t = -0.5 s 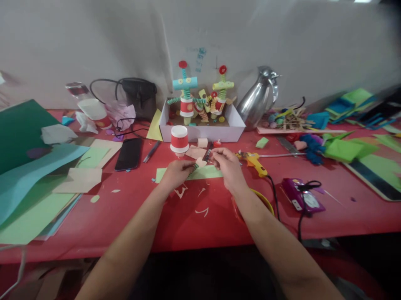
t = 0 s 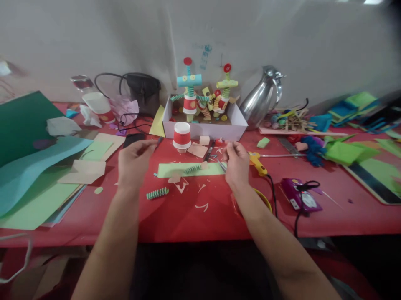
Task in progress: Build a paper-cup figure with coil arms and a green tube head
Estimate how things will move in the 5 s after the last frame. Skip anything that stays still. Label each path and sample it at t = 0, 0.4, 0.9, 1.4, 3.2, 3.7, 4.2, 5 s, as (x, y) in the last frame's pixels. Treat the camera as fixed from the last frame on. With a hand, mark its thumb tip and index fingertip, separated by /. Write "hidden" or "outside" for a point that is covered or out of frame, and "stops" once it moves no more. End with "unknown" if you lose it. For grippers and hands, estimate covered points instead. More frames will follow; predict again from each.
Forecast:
scissors with red and yellow handles: (254, 197) (254, 197) (254, 197) (254, 197) (219, 219) stops
beige paper heart cutout: (175, 178) (175, 178) (175, 178) (181, 166) (195, 169) (196, 171) (195, 171) (193, 171)
beige paper offcut: (181, 187) (181, 187) (195, 195) hidden hidden hidden hidden hidden
left hand: (156, 147)/(157, 142) (160, 195)/(159, 183) (172, 175)/(172, 173) (184, 167)/(182, 168) (198, 170)/(194, 175) (201, 172)/(196, 178) (200, 172)/(196, 177) (198, 174)/(194, 177)
right hand: (229, 142)/(226, 144) (191, 186)/(185, 175) (202, 200)/(195, 203) (310, 215)/(302, 211) (221, 243)/(205, 206) unknown

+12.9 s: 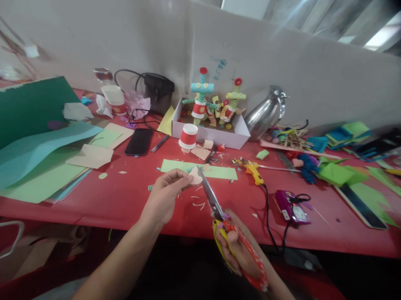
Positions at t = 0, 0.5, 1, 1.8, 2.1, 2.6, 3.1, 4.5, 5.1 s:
scissors with red and yellow handles: (224, 222) (239, 188) (236, 184) (244, 185) stops
beige paper heart cutout: (195, 176) (185, 167) (174, 177) (193, 171) (205, 157) (201, 165) (201, 163) (197, 164) (191, 160)
green striped paper coil: (152, 187) (152, 187) (152, 187) (165, 179) (194, 153) (196, 161) (197, 162) (194, 162) (188, 159)
left hand: (193, 175)/(191, 180) (182, 170)/(180, 172) (174, 174)/(173, 174) (169, 182)/(172, 179) (193, 160)/(197, 159) (193, 166)/(196, 165) (194, 165)/(196, 163) (194, 167)/(193, 162) (188, 164)/(186, 158)
right hand: (228, 233)/(217, 228) (238, 194)/(240, 188) (234, 182)/(235, 191) (191, 170)/(193, 170) (204, 157)/(204, 159) (201, 163)/(202, 163) (200, 163)/(200, 164) (195, 165)/(195, 166) (192, 171)/(196, 163)

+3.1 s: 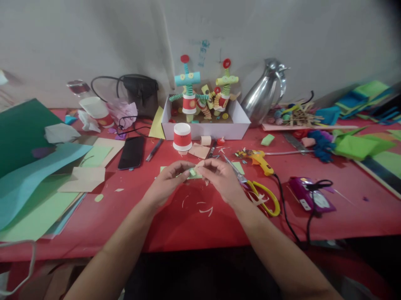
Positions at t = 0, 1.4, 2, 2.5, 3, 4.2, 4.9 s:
beige paper heart cutout: (199, 167) (195, 169) (188, 166) (186, 168) (183, 166) (189, 172) (193, 170)
green striped paper coil: (190, 172) (187, 174) (180, 171) (176, 169) (172, 169) (180, 175) (185, 174)
left hand: (191, 172)/(194, 168) (192, 174)/(190, 168) (185, 171)/(182, 164) (181, 173)/(182, 163) (179, 170)/(180, 160) (185, 176)/(186, 164) (184, 173)/(185, 163)
right hand: (198, 168)/(198, 169) (192, 171)/(194, 172) (191, 177)/(194, 168) (236, 156)/(242, 154) (234, 158)/(241, 156) (191, 171)/(190, 173) (196, 170)/(196, 168)

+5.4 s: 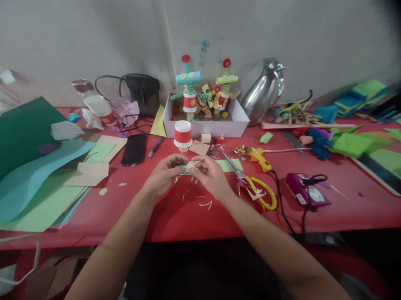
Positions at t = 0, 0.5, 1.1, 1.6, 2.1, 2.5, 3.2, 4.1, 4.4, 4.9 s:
yellow hot glue gun: (257, 156) (257, 156) (257, 156) (256, 155) (254, 153) (243, 147) (220, 158) (215, 162) (215, 161) (232, 149)
beige paper heart cutout: (191, 167) (193, 166) (188, 165) (185, 160) (178, 196) stops
green striped paper coil: (184, 168) (184, 169) (179, 166) (177, 163) (175, 160) stops
left hand: (188, 170)/(187, 161) (189, 170)/(188, 162) (184, 166)/(183, 158) (181, 162)/(179, 155) (173, 158)/(172, 153) (173, 161)/(174, 154) (173, 162)/(171, 156) stops
right hand: (190, 168)/(193, 161) (190, 169)/(194, 160) (203, 157)/(205, 153) (261, 165)/(258, 161) (255, 155)/(255, 158) (241, 153)/(243, 151) (216, 171)/(218, 157) (211, 175)/(215, 162) (210, 175)/(213, 157) (226, 160)/(230, 150)

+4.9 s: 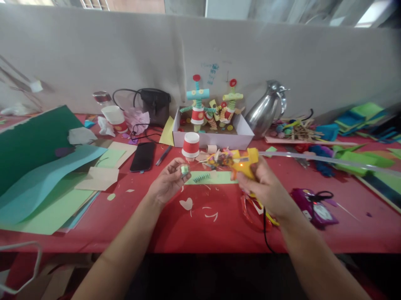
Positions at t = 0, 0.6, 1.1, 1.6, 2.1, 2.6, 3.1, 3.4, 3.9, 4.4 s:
yellow hot glue gun: (242, 163) (262, 171) stops
beige paper heart cutout: (186, 204) (186, 204) (187, 206) (200, 167) (199, 169) (205, 166) (199, 169) stops
green striped paper coil: (184, 170) (172, 165) (176, 167) (178, 169) (188, 172) stops
left hand: (183, 173)/(182, 163) (174, 165)/(169, 159) (174, 168)/(172, 160) (177, 171)/(175, 163) (187, 172)/(185, 167) (189, 173)/(186, 169) (191, 173)/(188, 168) (191, 175)/(189, 167) (193, 176)/(189, 165) (197, 176)/(194, 161)
right hand: (236, 173)/(239, 163) (210, 191)/(206, 194) (188, 203)/(188, 207) (196, 170)/(194, 172) (199, 171)/(202, 173) (206, 168)/(208, 169) (198, 172)/(201, 174) (198, 174)/(200, 176) (193, 178)/(197, 176) (196, 177)/(201, 174)

